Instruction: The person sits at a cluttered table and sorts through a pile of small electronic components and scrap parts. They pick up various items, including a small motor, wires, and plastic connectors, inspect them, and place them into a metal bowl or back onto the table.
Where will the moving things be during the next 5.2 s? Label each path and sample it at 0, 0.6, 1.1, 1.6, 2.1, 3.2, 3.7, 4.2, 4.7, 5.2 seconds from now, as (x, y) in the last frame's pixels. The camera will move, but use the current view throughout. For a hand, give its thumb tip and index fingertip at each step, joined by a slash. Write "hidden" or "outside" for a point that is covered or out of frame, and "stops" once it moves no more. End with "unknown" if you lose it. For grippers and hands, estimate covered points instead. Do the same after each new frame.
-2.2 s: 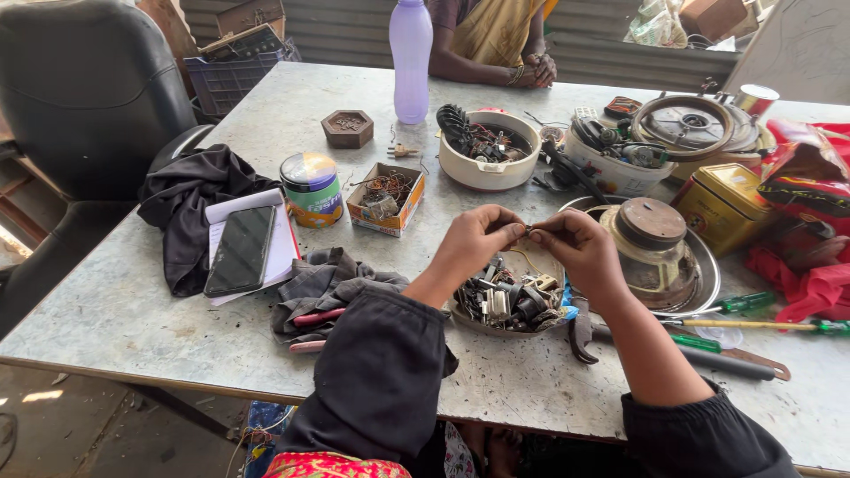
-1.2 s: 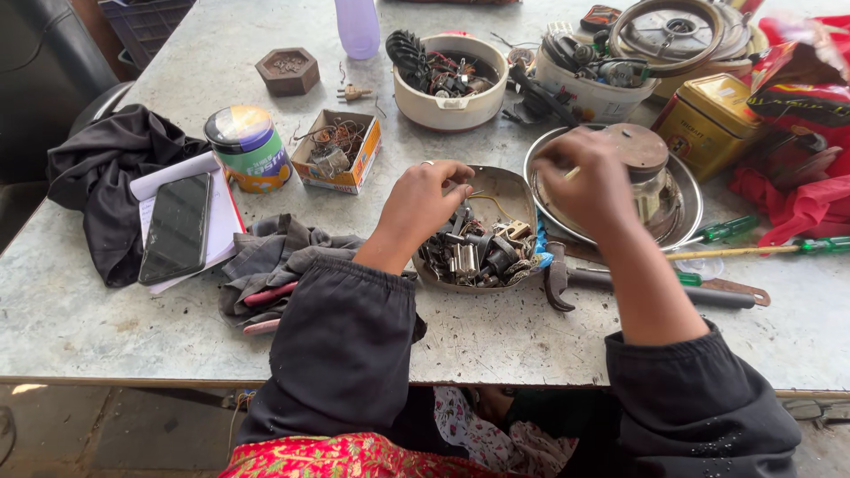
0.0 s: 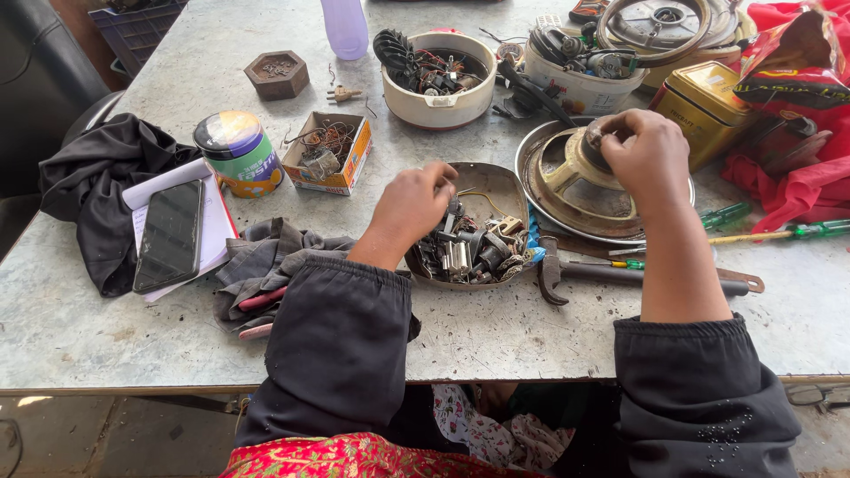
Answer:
thin straight metal wire: hidden hidden hidden (463, 190) (595, 139) (478, 175) (477, 174) (472, 175) (407, 159) hidden
left hand: (451, 187)/(449, 181) (452, 202)/(446, 196) (462, 202)/(431, 214) (447, 198)/(437, 184) (448, 196)/(446, 187) (469, 178)/(467, 166) (464, 170)/(457, 174) (463, 176)/(458, 171) (436, 153)/(429, 150) (324, 152)/(313, 157)
right hand: (602, 135)/(605, 127) (486, 206)/(476, 192) (467, 213)/(460, 203) (482, 191)/(483, 183) (610, 137)/(604, 130) (493, 183)/(486, 176) (489, 181)/(491, 174) (479, 187)/(476, 179) (491, 186)/(494, 165) (484, 199)/(483, 179)

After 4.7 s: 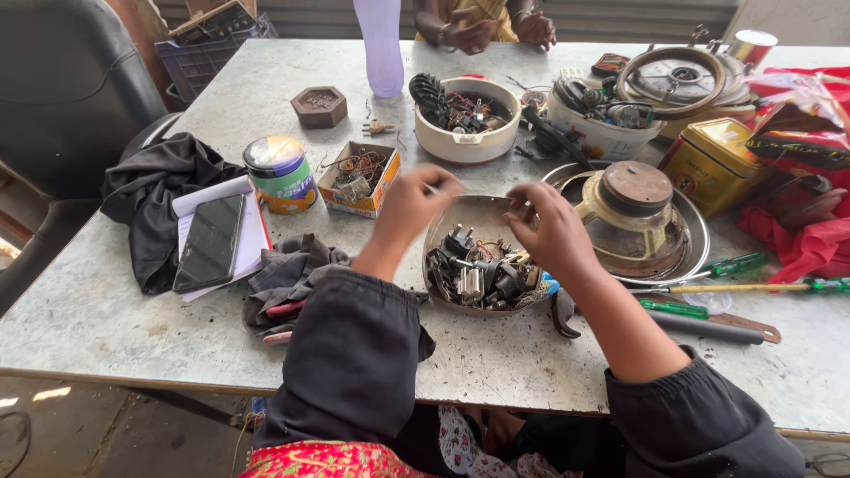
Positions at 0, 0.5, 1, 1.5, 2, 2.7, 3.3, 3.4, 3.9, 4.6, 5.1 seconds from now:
black two-pin plug: (457, 243) (457, 243) (457, 246) (467, 240) (475, 212) (482, 223) (489, 203) (493, 199) (488, 193) (483, 194) (448, 223)
left hand: (458, 186)/(451, 183) (356, 181)/(346, 185) (456, 244)/(458, 227) (460, 240)/(464, 228) (477, 223)/(482, 195) (488, 241)/(491, 208) (494, 220)/(494, 189) (495, 215)/(494, 188) (469, 185)/(487, 172) (494, 219)/(486, 176) (451, 216)/(459, 209)
right hand: (507, 218)/(511, 199) (500, 230)/(500, 212) (480, 261)/(479, 244) (482, 257)/(483, 236) (485, 229)/(489, 204) (497, 218)/(496, 210) (503, 213)/(503, 201) (505, 210)/(505, 199) (508, 201)/(503, 190) (506, 209)/(509, 182) (490, 269)/(469, 253)

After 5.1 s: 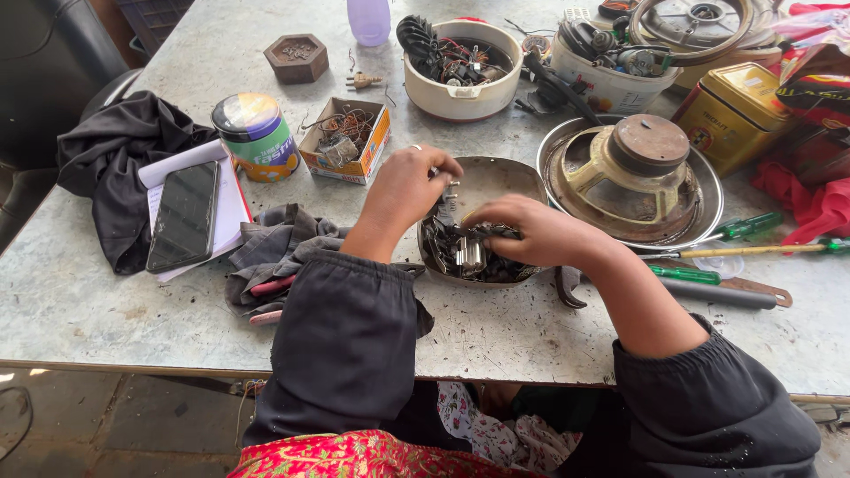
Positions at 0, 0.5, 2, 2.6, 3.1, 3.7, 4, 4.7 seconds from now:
black flanged part with metal shaft: hidden hidden (490, 238) (466, 202) (464, 203) (510, 183) (611, 145) (503, 159)
shiny ridged metal bracket: (469, 252) (469, 252) (487, 185) (471, 180) (472, 192) stops
left hand: (447, 182)/(456, 173) (448, 200)/(457, 199) (467, 242)/(470, 219) (461, 165)/(465, 163) (432, 201)/(443, 193) (445, 195)/(447, 185) (449, 198)/(447, 181) (493, 159)/(500, 136)
right hand: (491, 241)/(467, 224) (499, 209)/(484, 198) (498, 193)/(499, 150) (488, 217)/(484, 184) (481, 231)/(479, 200) (521, 171)/(524, 162) (620, 131)/(632, 123) (541, 161)/(526, 154)

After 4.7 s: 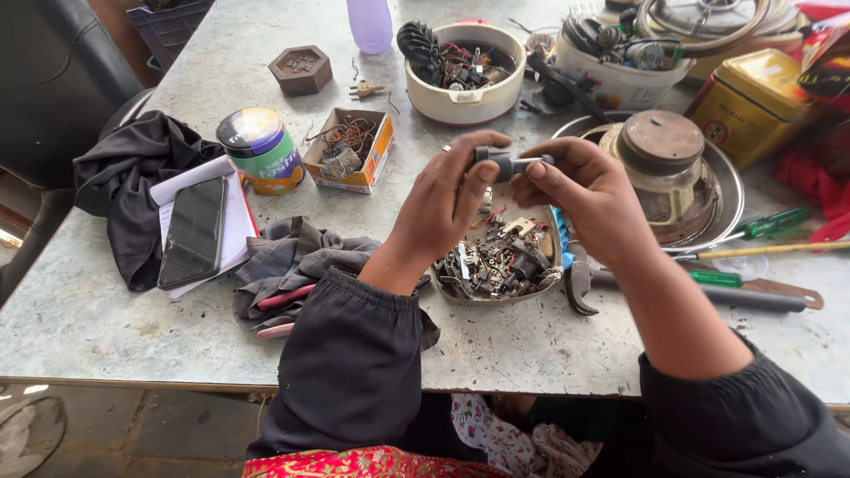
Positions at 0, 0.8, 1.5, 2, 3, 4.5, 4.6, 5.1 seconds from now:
black flanged part with metal shaft: (505, 163) (633, 133) (635, 135) (732, 126) (722, 412) (720, 405) (720, 402) (733, 411)
left hand: (492, 165)/(500, 140) (485, 163)/(475, 113) (493, 167)/(485, 119) (488, 175)/(486, 124) (452, 147)/(439, 116) stops
right hand: (544, 164)/(529, 157) (643, 114)/(653, 114) (636, 133)/(651, 121) (722, 123)/(746, 119) (770, 421)/(752, 417) (755, 411)/(746, 411) (753, 409)/(743, 408) (769, 423)/(753, 414)

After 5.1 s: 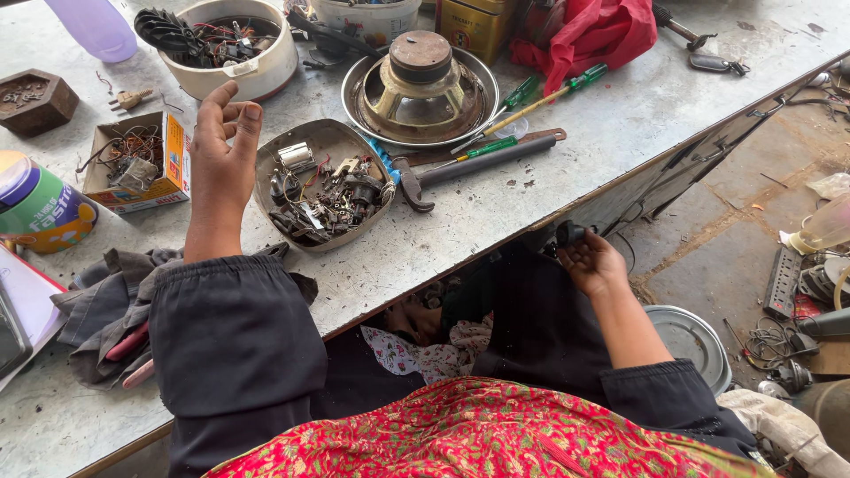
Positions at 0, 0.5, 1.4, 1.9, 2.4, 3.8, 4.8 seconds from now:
black flanged part with metal shaft: (568, 236) (588, 234) (578, 379) (595, 415) (575, 380) (548, 356) (558, 363)
left hand: (257, 104)/(231, 87) (231, 99)/(208, 76) (615, 458)/(609, 350) outside/(631, 394) (630, 474)/(610, 366) (567, 367)/(553, 325) (622, 411)/(571, 326)
right hand: (588, 230)/(578, 231) (607, 227)/(592, 227) (557, 348)/(527, 365) (574, 394)/(561, 395) (576, 381)/(550, 370) (576, 353)/(572, 324) (579, 351)/(571, 324)

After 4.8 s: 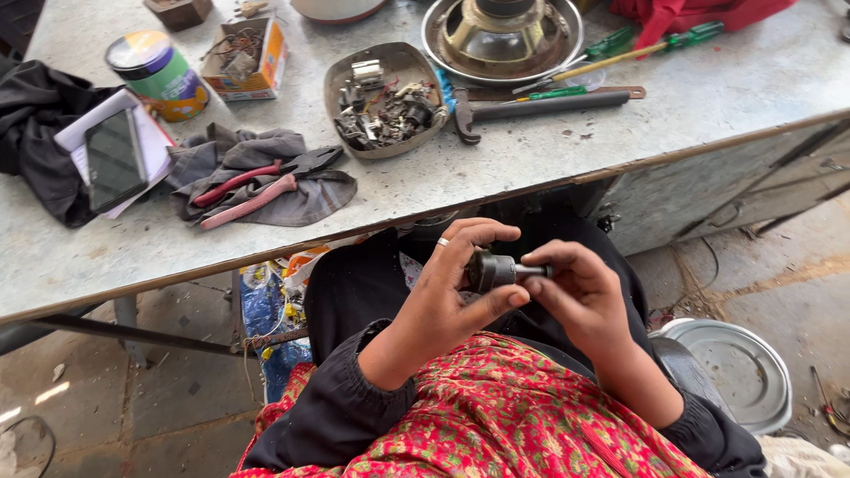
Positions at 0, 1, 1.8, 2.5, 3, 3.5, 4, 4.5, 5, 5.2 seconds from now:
black flanged part with metal shaft: (502, 271) (630, 193) (574, 149) (367, 52) (374, 57) (381, 62) (366, 47) (362, 57) (362, 49) (362, 49)
shiny ridged metal bracket: (368, 73) (368, 73) (368, 73) (370, 87) (370, 86) (358, 78) (366, 89) (351, 79) stops
squarish metal bowl of scrap parts: (385, 101) (385, 101) (376, 118) (388, 111) (387, 109) (386, 107) stops
flat grey metal piece: hidden hidden hidden hidden hidden hidden hidden hidden (369, 121) (378, 43)
left hand: (526, 301)/(508, 230) (508, 287)/(487, 213) (368, 99)/(352, 69) (359, 91)/(346, 77) (334, 76)/(344, 64) (344, 73)/(347, 35) (373, 107)/(357, 75) (361, 90)/(345, 65) (342, 87)/(341, 78) (343, 87)/(342, 80)
right hand: (536, 278)/(535, 254) (629, 184)/(629, 182) (586, 132)/(591, 129) (372, 57)/(374, 45) (384, 94)/(366, 40) (387, 81)/(373, 64) (383, 47)/(369, 36) (376, 70)/(364, 42) (378, 111)/(362, 97) (394, 42)/(391, 27)

